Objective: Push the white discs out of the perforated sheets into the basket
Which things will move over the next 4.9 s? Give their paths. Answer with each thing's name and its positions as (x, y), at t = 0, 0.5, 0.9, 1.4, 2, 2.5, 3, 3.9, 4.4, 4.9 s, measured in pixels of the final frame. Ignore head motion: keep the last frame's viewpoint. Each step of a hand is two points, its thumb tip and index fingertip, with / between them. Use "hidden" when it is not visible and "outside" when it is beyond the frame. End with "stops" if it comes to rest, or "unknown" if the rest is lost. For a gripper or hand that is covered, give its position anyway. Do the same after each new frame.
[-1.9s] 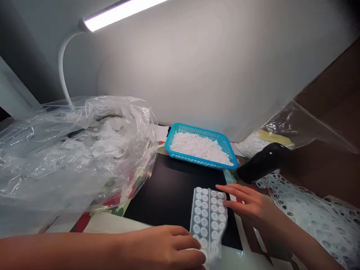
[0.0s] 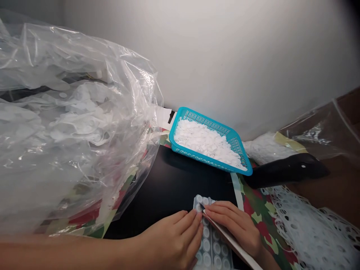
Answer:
long flat white pick tool: (233, 241) (252, 232) (235, 244) (234, 247) (235, 244) (265, 227) (259, 237) (249, 246) (235, 236) (239, 223)
small white disc: hidden (197, 199) (197, 199) (201, 200) (200, 197) (222, 179) (210, 187) stops
small white disc: hidden hidden hidden hidden hidden hidden (200, 200) (200, 200) (200, 200) (207, 191)
left hand: (201, 256)/(205, 227) (199, 256)/(205, 229) (200, 255)/(206, 227) (198, 257)/(205, 227) (198, 257)/(205, 228) (198, 259)/(205, 230) outside/(210, 237) outside/(208, 229) outside/(207, 227) outside/(205, 228)
right hand: (218, 225)/(206, 214) (222, 204)/(215, 198) (216, 224)/(205, 216) (213, 220)/(202, 212) (213, 213)/(202, 204) (228, 191)/(225, 184) (219, 210)/(212, 205) (213, 217)/(203, 210) (217, 215)/(205, 207) (217, 203)/(208, 196)

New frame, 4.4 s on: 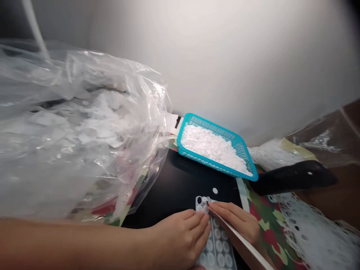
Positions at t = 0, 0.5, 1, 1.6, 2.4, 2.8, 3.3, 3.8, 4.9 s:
long flat white pick tool: (240, 237) (244, 225) (265, 230) (264, 246) (261, 250) (259, 250) (263, 238) (265, 243) (259, 244)
small white disc: (205, 200) (213, 193) (217, 174) stops
small white disc: hidden hidden hidden hidden hidden (212, 199) (220, 186) (214, 189) (214, 189)
left hand: outside/(213, 228) (205, 267)/(211, 228) (208, 267)/(212, 232) outside/(215, 232) outside/(213, 234) outside/(214, 236) outside/(213, 237) (210, 257)/(212, 232) (209, 265)/(215, 223)
right hand: (223, 216)/(211, 208) (223, 205)/(214, 198) (224, 205)/(222, 204) (224, 220)/(216, 212) (225, 217)/(215, 209) (226, 212)/(214, 203) (229, 202)/(223, 195) (223, 217)/(216, 212) (221, 206)/(212, 201)

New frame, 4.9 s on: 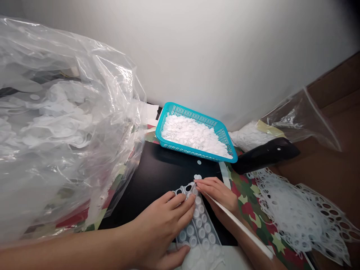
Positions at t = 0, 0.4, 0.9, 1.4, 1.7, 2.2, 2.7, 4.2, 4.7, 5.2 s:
long flat white pick tool: (236, 221) (234, 215) (233, 213) (244, 203) (242, 202) (235, 219) (236, 230) (237, 220) (245, 213) (241, 226)
small white disc: (195, 184) (192, 186) (192, 185) (202, 170) (191, 158) stops
small white disc: hidden hidden hidden hidden hidden hidden (189, 196) (192, 189) (189, 175) (189, 175)
left hand: (191, 250)/(198, 209) (190, 250)/(197, 209) (188, 252)/(196, 212) (187, 251)/(197, 213) (189, 249)/(198, 213) (191, 244)/(195, 216) (190, 246)/(195, 217) (188, 245)/(193, 220) (188, 246)/(199, 217) (189, 248)/(199, 214)
right hand: (203, 192)/(195, 189) (201, 198)/(194, 196) (200, 192)/(192, 190) (212, 177)/(208, 174) (209, 182)/(206, 181) (199, 210)/(194, 207) (198, 209)/(190, 207) (202, 199)/(195, 197) (207, 193)/(204, 193) (203, 205)/(195, 203)

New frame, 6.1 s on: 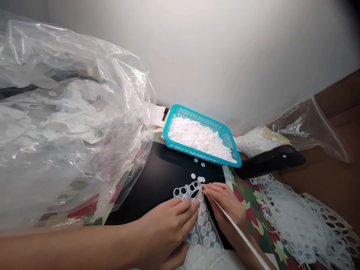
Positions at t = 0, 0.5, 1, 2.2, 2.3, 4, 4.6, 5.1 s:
translucent perforated disc sheet: (197, 223) (197, 223) (196, 222) (197, 224) (196, 224) hidden hidden (202, 229)
long flat white pick tool: (238, 229) (255, 222) (249, 220) (239, 229) (237, 227) (230, 196) (232, 212) (234, 230)
left hand: (191, 248)/(201, 214) (191, 246)/(201, 213) (189, 244)/(203, 226) (187, 238)/(195, 225) (187, 238)/(195, 225) unknown
right hand: (210, 196)/(201, 193) (223, 185)/(219, 182) (208, 198)/(205, 196) (200, 205)/(192, 202) (198, 210)/(192, 209) (214, 179)/(215, 178) unknown

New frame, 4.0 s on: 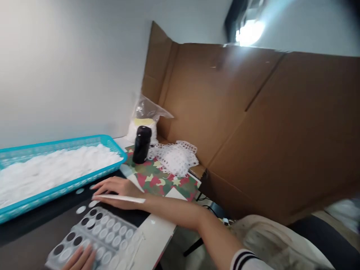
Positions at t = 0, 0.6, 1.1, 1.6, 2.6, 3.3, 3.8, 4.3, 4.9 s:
translucent perforated disc sheet: hidden hidden (98, 257) (93, 264) (96, 266) (94, 266) (95, 266) stops
long flat white pick tool: (120, 198) (119, 211) (117, 226) (117, 231) (120, 235) (124, 221) (122, 231) (122, 235) (120, 237)

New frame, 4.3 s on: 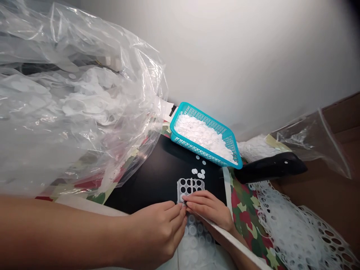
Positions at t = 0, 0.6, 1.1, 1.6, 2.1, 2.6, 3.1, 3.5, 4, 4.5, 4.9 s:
long flat white pick tool: (229, 237) (228, 237) (229, 236) (230, 232) (228, 226) (227, 237) (251, 213) (241, 198) (250, 197) (236, 216) (235, 225)
right hand: (194, 212)/(186, 206) (195, 203)/(187, 199) (191, 206)/(183, 202) (196, 199)/(187, 194) (190, 204)/(185, 201) (193, 202)/(186, 196) (215, 184)/(214, 180) (210, 200)/(210, 203) (216, 183)/(214, 184) (199, 205)/(196, 206) (198, 208)/(192, 205)

